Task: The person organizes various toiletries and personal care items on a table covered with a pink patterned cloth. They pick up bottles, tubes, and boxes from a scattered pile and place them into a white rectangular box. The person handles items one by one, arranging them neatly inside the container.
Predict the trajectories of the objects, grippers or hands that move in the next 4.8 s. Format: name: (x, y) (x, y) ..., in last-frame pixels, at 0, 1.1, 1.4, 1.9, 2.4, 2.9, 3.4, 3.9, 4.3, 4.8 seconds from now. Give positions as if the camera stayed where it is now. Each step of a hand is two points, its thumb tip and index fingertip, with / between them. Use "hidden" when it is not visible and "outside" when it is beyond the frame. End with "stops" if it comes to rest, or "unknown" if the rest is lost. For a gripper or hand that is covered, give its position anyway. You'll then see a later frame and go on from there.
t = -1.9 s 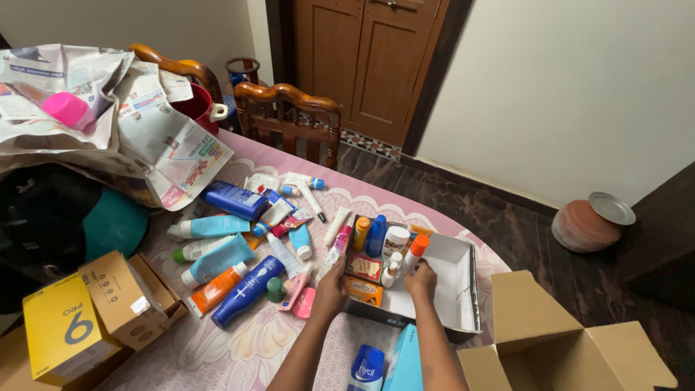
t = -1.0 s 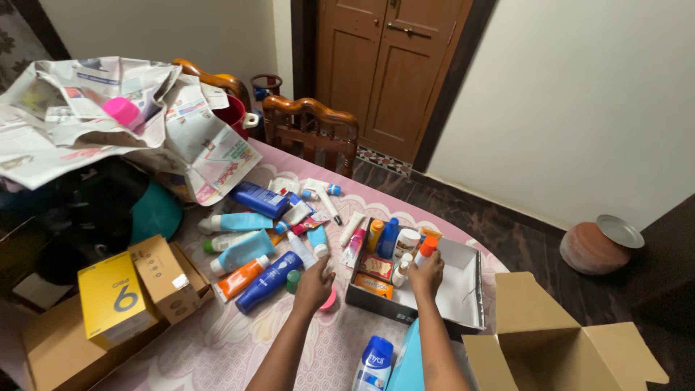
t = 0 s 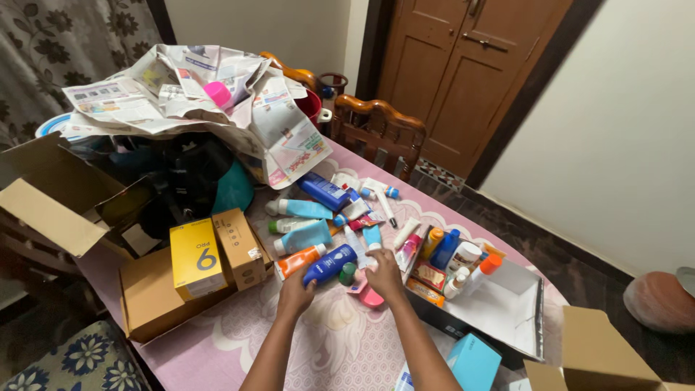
left hand: (315, 280)/(308, 261) (301, 292)/(304, 274) (299, 294)/(304, 275) (301, 293)/(304, 276) (310, 282)/(308, 279) (315, 280)/(317, 253) (308, 264)/(307, 244) (329, 283)/(307, 246) (332, 274)/(317, 238) (333, 272)/(317, 237)
right hand: (367, 269)/(368, 254) (342, 282)/(339, 268) (330, 279)/(328, 260) (335, 275)/(329, 262) (335, 277)/(331, 264) (335, 274)/(332, 265) (335, 274)/(332, 265) (337, 264)/(335, 255) (364, 250)/(361, 236) (372, 254)/(377, 237)

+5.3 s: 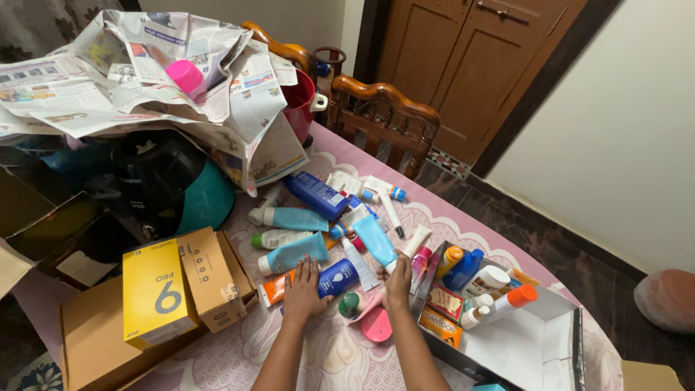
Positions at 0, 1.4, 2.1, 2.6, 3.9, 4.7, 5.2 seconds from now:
short light blue tube with white cap: (375, 240) (380, 251) (378, 262) stops
round pink container: (376, 325) (376, 325) (376, 325) (373, 331) (395, 329) (457, 332) (476, 320)
left hand: (332, 299)/(313, 257) (327, 283)/(322, 272) (317, 307)/(315, 283) (328, 310)/(329, 287) (381, 316)/(372, 301) (436, 317)/(429, 301) (430, 308)/(425, 293)
right hand: (400, 257)/(391, 250) (381, 269)/(383, 266) (381, 277)/(390, 266) (368, 314)/(385, 285) (383, 340)/(404, 305) (440, 344)/(467, 306) (460, 328)/(484, 298)

